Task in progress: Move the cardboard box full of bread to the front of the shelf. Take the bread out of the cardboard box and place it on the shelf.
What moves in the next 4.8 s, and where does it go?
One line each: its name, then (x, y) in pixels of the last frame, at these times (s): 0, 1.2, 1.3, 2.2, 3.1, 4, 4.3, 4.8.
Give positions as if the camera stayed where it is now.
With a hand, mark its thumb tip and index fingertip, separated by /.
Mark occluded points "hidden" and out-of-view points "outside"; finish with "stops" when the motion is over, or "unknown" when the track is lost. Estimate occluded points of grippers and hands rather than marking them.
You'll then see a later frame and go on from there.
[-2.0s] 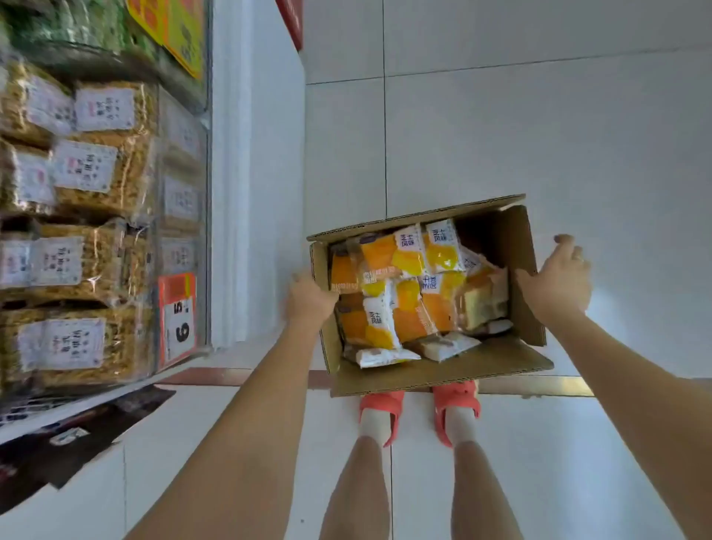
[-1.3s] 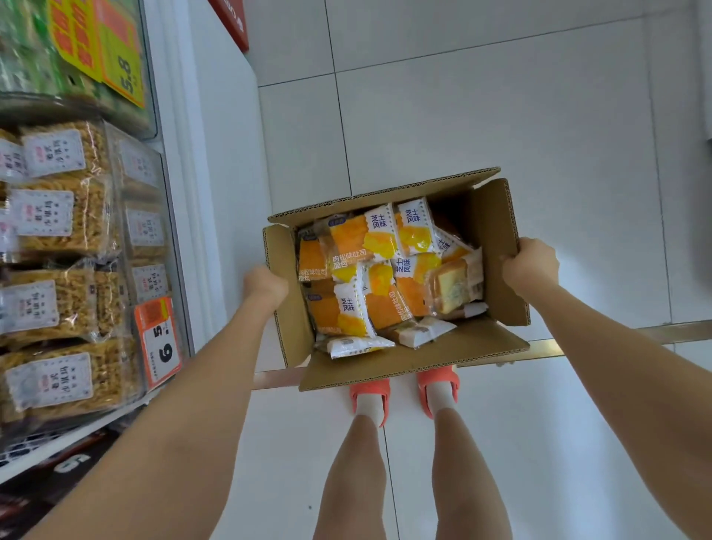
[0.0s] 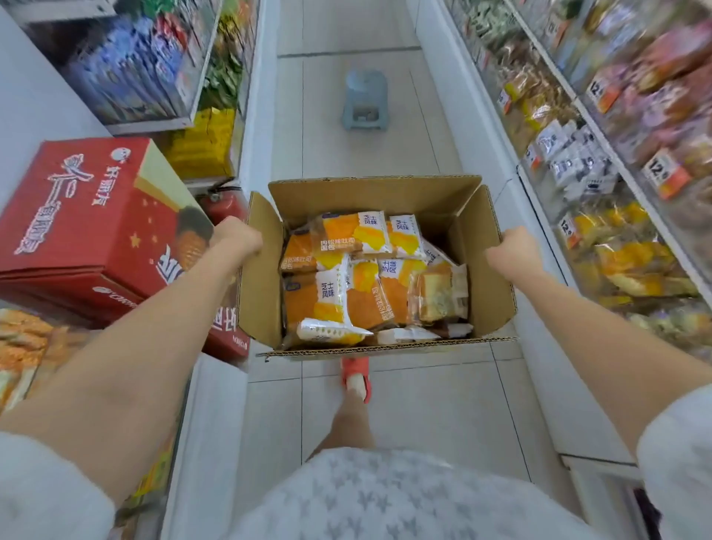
open cardboard box: (376, 267) outside outside outside (433, 23) (430, 70) (427, 68) (427, 65)
orange and white bread packet: (438, 294) (438, 294) (438, 294) (438, 294) (438, 294) (438, 294) (438, 294) (426, 91)
left hand: (256, 244)/(241, 239) outside outside outside (429, 6)/(429, 10) (434, 58)/(434, 59) (432, 57)/(434, 58) (429, 64)/(436, 65)
right hand: (499, 257)/(505, 249) (429, 2)/outside outside outside (446, 43)/(443, 47) (437, 89)/(437, 92) (437, 85)/(443, 87) (423, 89)/(438, 86)

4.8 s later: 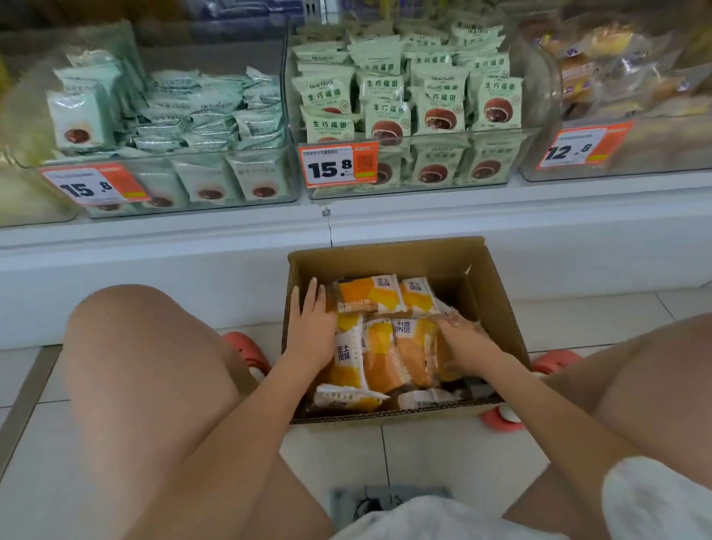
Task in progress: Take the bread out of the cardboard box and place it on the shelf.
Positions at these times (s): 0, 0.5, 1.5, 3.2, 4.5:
orange and white bread packet: (451, 351) (418, 317) (401, 281) outside hidden
left hand: (334, 325)/(337, 303) (394, 300)/(401, 330) (390, 290)/(387, 276) outside (359, 297)/(365, 294)
right hand: (439, 360)/(427, 311) (414, 317)/(422, 304) (434, 264)/(436, 258) outside (424, 318)/(417, 299)

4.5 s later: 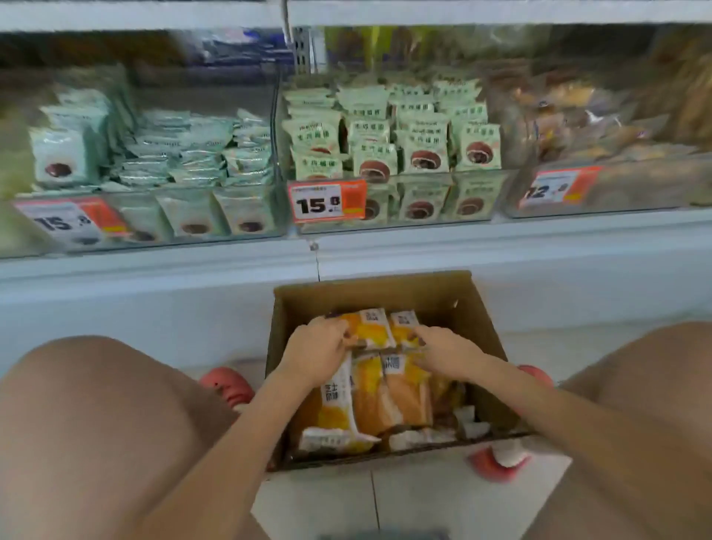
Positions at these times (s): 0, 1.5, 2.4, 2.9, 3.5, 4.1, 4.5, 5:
orange and white bread packet: (407, 389) (381, 318) outside outside outside outside outside outside
left hand: (347, 333)/(354, 330) (368, 318)/(370, 302) outside outside outside outside outside (373, 211)/(378, 182)
right hand: (415, 354)/(407, 335) (400, 293)/(413, 242) outside outside outside outside outside (425, 224)/(412, 213)

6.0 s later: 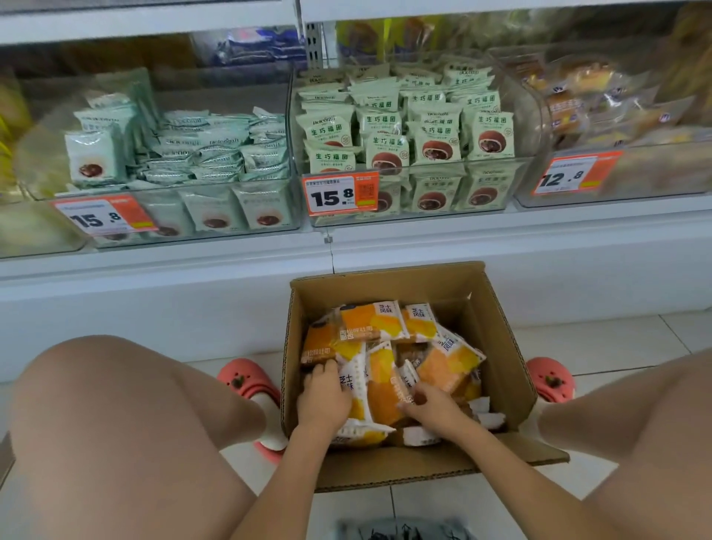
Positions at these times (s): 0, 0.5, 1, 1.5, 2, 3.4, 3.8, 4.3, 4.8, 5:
orange and white bread packet: (386, 384) (405, 358) (388, 326) outside outside outside stops
orange and white bread packet: (346, 387) (346, 387) (346, 387) (346, 387) (346, 387) (346, 387) (346, 387) (346, 387) (345, 385) (360, 366)
left hand: (344, 379)/(340, 362) (393, 340)/(381, 346) (388, 327)/(378, 326) outside outside outside (387, 77)/(395, 33) (344, 371)/(342, 360) (324, 382)/(306, 369) (314, 351)/(308, 363)
right hand: (395, 400)/(405, 396) (421, 366)/(427, 356) (413, 315)/(426, 251) outside outside outside (466, 38)/(452, 42) (374, 377)/(374, 364) (355, 387)/(362, 398) (383, 351)/(377, 358)

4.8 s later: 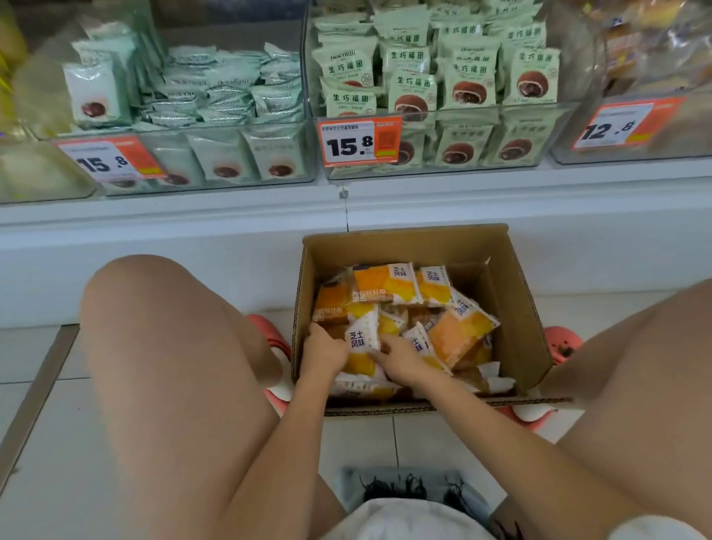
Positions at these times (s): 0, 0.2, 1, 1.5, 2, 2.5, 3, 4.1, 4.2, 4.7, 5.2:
orange and white bread packet: (356, 343) (369, 328) (389, 339) (399, 244) outside outside outside hidden hidden hidden hidden
left hand: (336, 340)/(317, 326) (326, 309)/(320, 320) (349, 275)/(374, 291) (347, 212)/(379, 216) outside outside outside (382, 276)/(377, 265) (365, 315)/(364, 307) (373, 356)/(369, 364) (366, 344)/(361, 359)
right hand: (366, 346)/(373, 357) (396, 311)/(390, 318) (432, 313)/(441, 318) (428, 262)/(421, 251) outside outside outside (448, 288)/(438, 271) (436, 341)/(433, 335) (419, 376)/(417, 369) (437, 378)/(440, 372)

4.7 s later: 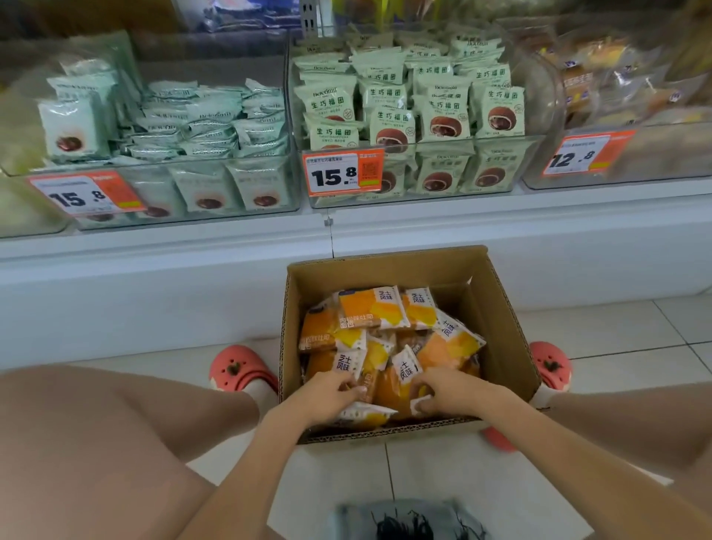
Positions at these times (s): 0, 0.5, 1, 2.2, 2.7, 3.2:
orange and white bread packet: (427, 407) (431, 402) (428, 414) (391, 310) (411, 294) (409, 228)
left hand: (365, 384)/(361, 393) (356, 372)/(352, 388) (361, 368)/(360, 384) (385, 296)/(386, 295) (375, 291)/(380, 283) (379, 185)/(392, 176)
right hand: (412, 402)/(409, 395) (429, 403)/(432, 397) (425, 425)/(410, 399) (428, 256)/(421, 258) (419, 305)/(414, 293) (433, 184)/(424, 178)

